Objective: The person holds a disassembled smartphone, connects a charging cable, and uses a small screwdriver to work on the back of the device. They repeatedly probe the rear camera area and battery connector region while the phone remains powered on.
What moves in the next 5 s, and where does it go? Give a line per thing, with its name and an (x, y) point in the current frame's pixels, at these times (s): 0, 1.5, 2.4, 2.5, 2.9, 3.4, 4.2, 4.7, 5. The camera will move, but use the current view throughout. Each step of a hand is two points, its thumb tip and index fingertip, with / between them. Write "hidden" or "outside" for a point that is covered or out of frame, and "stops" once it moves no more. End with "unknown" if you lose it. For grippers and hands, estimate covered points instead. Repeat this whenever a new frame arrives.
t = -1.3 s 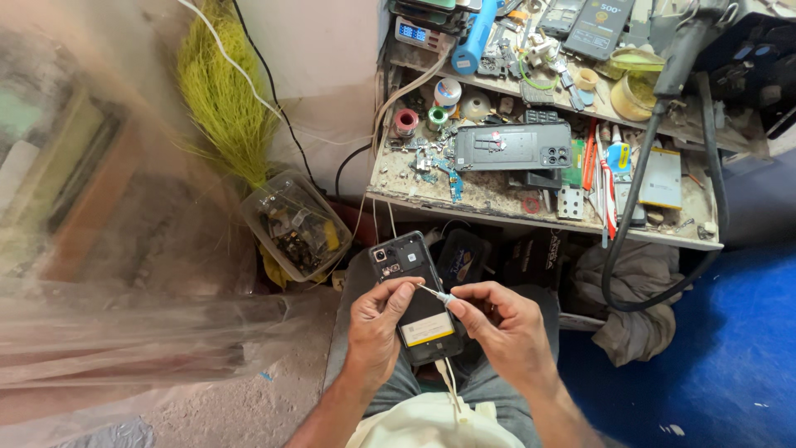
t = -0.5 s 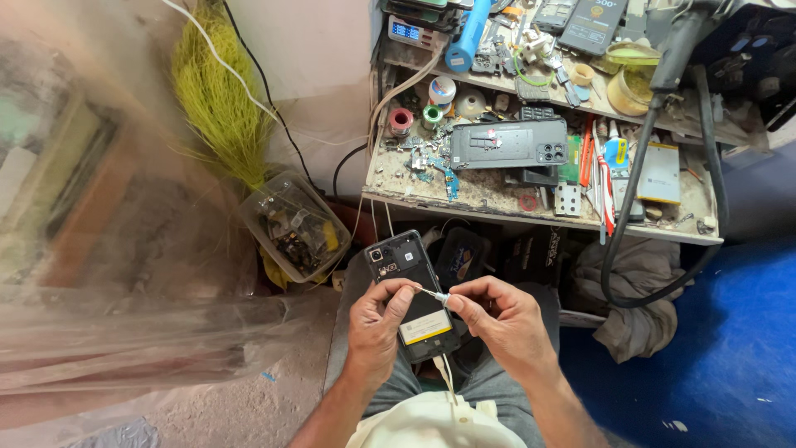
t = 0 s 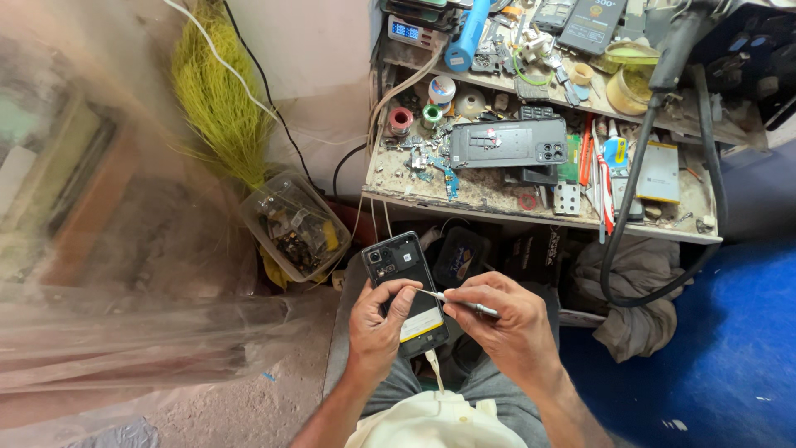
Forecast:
black smartphone with exposed battery: (405, 295) (404, 276) (407, 276) (404, 276) (404, 273) (408, 274) (404, 292) stops
small precision screwdriver: (460, 302) (455, 280) (457, 281) (454, 280) (454, 278) (456, 277) (487, 278) (462, 301) (462, 297)
left hand: (411, 292)/(418, 290) (424, 299)/(423, 285) (427, 296)/(426, 283) (425, 295)/(426, 283) (426, 294)/(425, 281) (427, 295)/(429, 281) (407, 282)/(412, 279) (416, 287)/(422, 284) (409, 284)/(416, 281)
right hand: (450, 310)/(449, 294) (440, 279)/(448, 271) (441, 280)/(447, 268) (439, 287)/(445, 256) (442, 280)/(449, 254) (448, 271)/(453, 250) (468, 272)/(459, 268) (445, 298)/(444, 300) (441, 297)/(442, 302)

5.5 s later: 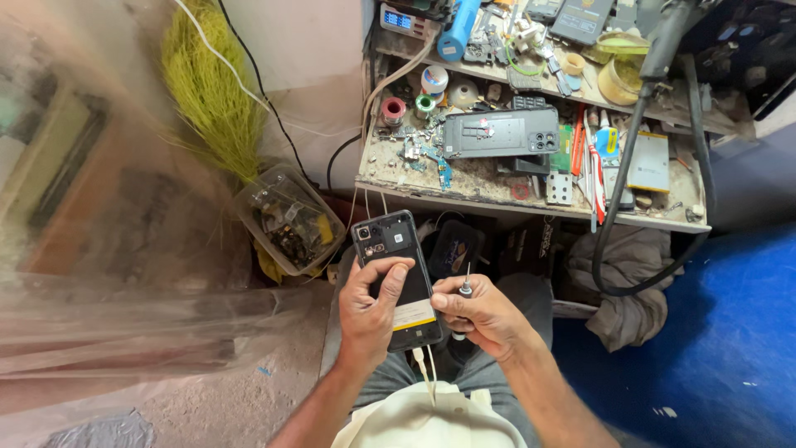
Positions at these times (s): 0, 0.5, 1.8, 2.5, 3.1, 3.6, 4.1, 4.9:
small precision screwdriver: (464, 295) (464, 299) (461, 294) (452, 294) (454, 291) (435, 287) (439, 288) (445, 297)
left hand: (404, 270)/(409, 267) (399, 270)/(406, 267) (397, 277)/(404, 272) (410, 287)/(412, 277) (411, 291)/(412, 276) (408, 295)/(415, 277) (411, 295)/(416, 279) (401, 285)/(411, 287)
right hand: (439, 298)/(436, 297) (440, 294)/(431, 304) (447, 305)/(453, 281) (437, 300)/(442, 275) (441, 296)/(446, 273) (425, 293)/(427, 270) (430, 294)/(432, 271) (432, 306)/(435, 283)

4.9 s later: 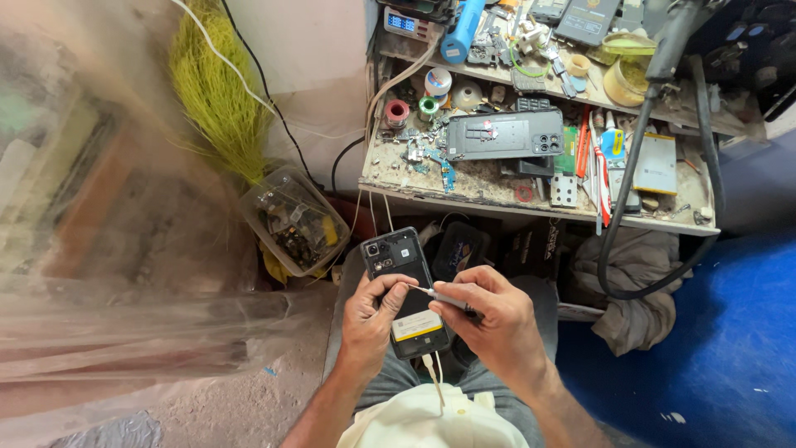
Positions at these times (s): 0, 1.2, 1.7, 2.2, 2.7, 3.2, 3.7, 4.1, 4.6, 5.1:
black smartphone with exposed battery: (404, 292) (400, 280) (401, 273) (402, 268) (406, 267) (409, 266) (409, 264) (407, 280) (383, 283) (378, 283)
small precision screwdriver: (448, 300) (435, 293) (432, 287) (436, 287) (439, 287) (441, 289) (443, 287) (474, 262) (501, 161) (481, 166)
left hand: (404, 287)/(414, 289) (415, 299)/(420, 284) (409, 303)/(418, 280) (410, 299)/(417, 278) (408, 306)/(422, 279) (411, 302)/(422, 277) (413, 303)/(426, 278) (412, 290)/(423, 279) (391, 288)/(398, 276) (387, 288)/(393, 276)
right hand: (435, 308)/(438, 285) (426, 298)/(429, 279) (421, 288)/(432, 281) (423, 294)/(433, 271) (428, 289)/(435, 278) (429, 304)/(442, 258) (432, 289)/(446, 278) (465, 270)/(478, 257) (487, 164)/(495, 150) (470, 168)/(474, 155)

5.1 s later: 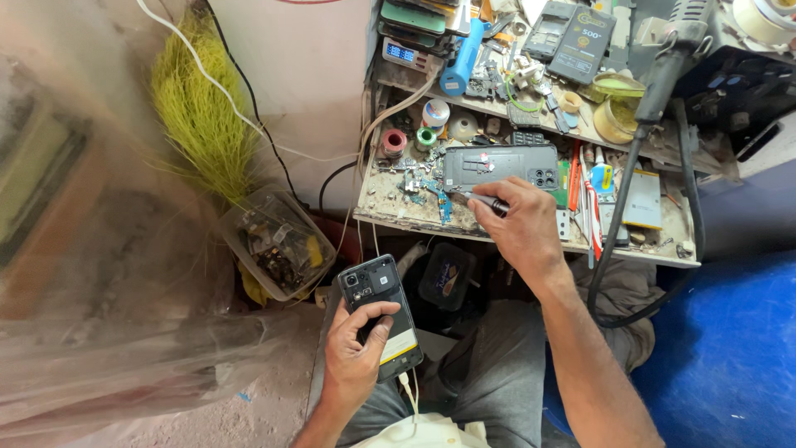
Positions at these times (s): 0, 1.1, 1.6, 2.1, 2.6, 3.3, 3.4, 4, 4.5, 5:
black smartphone with exposed battery: (379, 317) (381, 317) (384, 316) (391, 315) (387, 314) (384, 315) (382, 315) (382, 315) (382, 315) (412, 315)
small precision screwdriver: (484, 200) (499, 193) (535, 178) (554, 182) (536, 205) (501, 221) (499, 222) (505, 219) (504, 218) (492, 292)
left hand: (389, 322)/(395, 310) (390, 320)/(397, 310) (392, 319)/(398, 308) (398, 315)/(404, 306) (393, 315)/(398, 304) (390, 316)/(395, 304) (388, 315)/(394, 304) (388, 314)/(394, 305) (388, 314)/(395, 304) (415, 308)/(422, 303)
right hand: (472, 202)/(477, 188) (484, 195)/(488, 182) (527, 182)/(533, 167) (543, 191)/(549, 167) (524, 213)/(529, 189) (493, 236)/(479, 207) (494, 240)/(477, 207) (501, 227)/(493, 204) (497, 222)/(494, 205) (485, 303)/(481, 276)

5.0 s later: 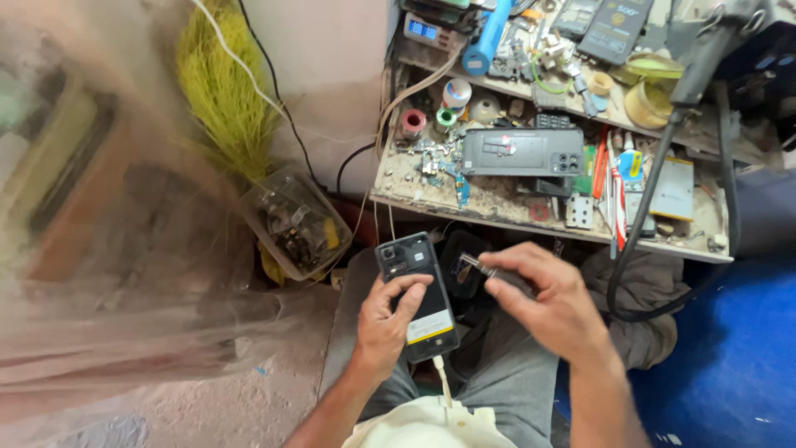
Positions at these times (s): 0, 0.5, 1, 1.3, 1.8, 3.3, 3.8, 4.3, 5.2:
black smartphone with exposed battery: (417, 296) (423, 303) (422, 306) (420, 307) (403, 297) (394, 291) (391, 291) stops
small precision screwdriver: (499, 275) (469, 311) (469, 313) (470, 314) (481, 342) (447, 341) (445, 338) (440, 337) (439, 337)
left hand: (420, 289)/(427, 284) (430, 298)/(437, 295) (423, 299)/(434, 297) (423, 300)/(435, 298) (408, 287)/(415, 284) (411, 298)/(413, 290) (408, 298)/(410, 290) (407, 298)/(408, 289) (401, 299)/(404, 290)
right hand: (491, 286)/(488, 258) (458, 319)/(458, 297) (458, 325)/(457, 299) (458, 324)/(455, 300) (468, 348)/(474, 327) (440, 352)/(451, 330) (441, 348)/(448, 333) (433, 347)/(443, 327) (431, 348)/(438, 329)

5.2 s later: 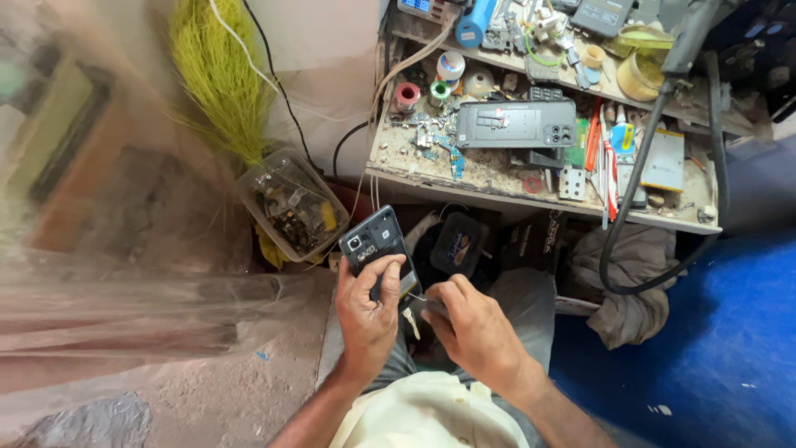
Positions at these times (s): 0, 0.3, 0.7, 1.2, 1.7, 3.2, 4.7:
small precision screwdriver: (433, 305) (429, 305) (429, 307) (424, 304) (425, 304) (439, 264) (475, 281)
left hand: (395, 266)/(398, 257) (396, 267)/(399, 259) (397, 267)/(400, 260) (390, 265)/(393, 257) (387, 266)/(390, 258) (389, 264)/(393, 257) (376, 258)/(357, 229)
right hand: (425, 315)/(432, 297) (422, 313)/(428, 296) (422, 312)/(430, 303) (415, 313)/(422, 296) (414, 310)/(419, 299) (423, 273)/(422, 252) (473, 289)/(472, 275)

